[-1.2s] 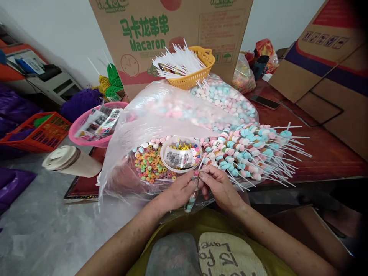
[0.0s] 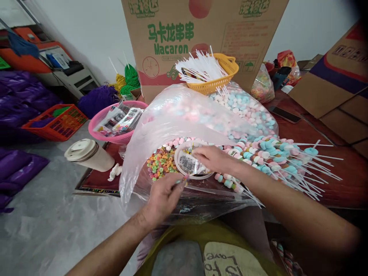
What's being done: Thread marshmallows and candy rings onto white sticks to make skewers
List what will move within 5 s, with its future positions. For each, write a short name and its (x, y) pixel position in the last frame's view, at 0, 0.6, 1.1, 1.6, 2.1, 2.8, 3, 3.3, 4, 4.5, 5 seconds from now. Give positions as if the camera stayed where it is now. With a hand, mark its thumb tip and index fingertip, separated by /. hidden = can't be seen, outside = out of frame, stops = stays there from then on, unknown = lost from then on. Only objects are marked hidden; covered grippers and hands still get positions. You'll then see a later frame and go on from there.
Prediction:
wrapped marshmallow skewer: (177, 186) (188, 195) (212, 197) (214, 204) (217, 210) (196, 180) (196, 187) (193, 170) (213, 174) (331, 228) hidden
gold twist tie: hidden (204, 175) (221, 177) hidden hidden hidden hidden hidden hidden hidden hidden
left hand: (186, 183)/(188, 184) (197, 177)/(196, 176) (219, 176)/(212, 174) (225, 183)/(223, 192) (228, 197)/(223, 194) (175, 161)/(194, 175) unknown
right hand: (192, 163)/(196, 170) (210, 168)/(212, 178) (228, 182)/(227, 191) (226, 181)/(216, 159) (230, 200)/(224, 207) (201, 186)/(207, 198) (205, 184)/(210, 196) (201, 199)/(202, 208) (220, 198)/(221, 211) (295, 218)/(296, 214) (273, 197)/(271, 187)

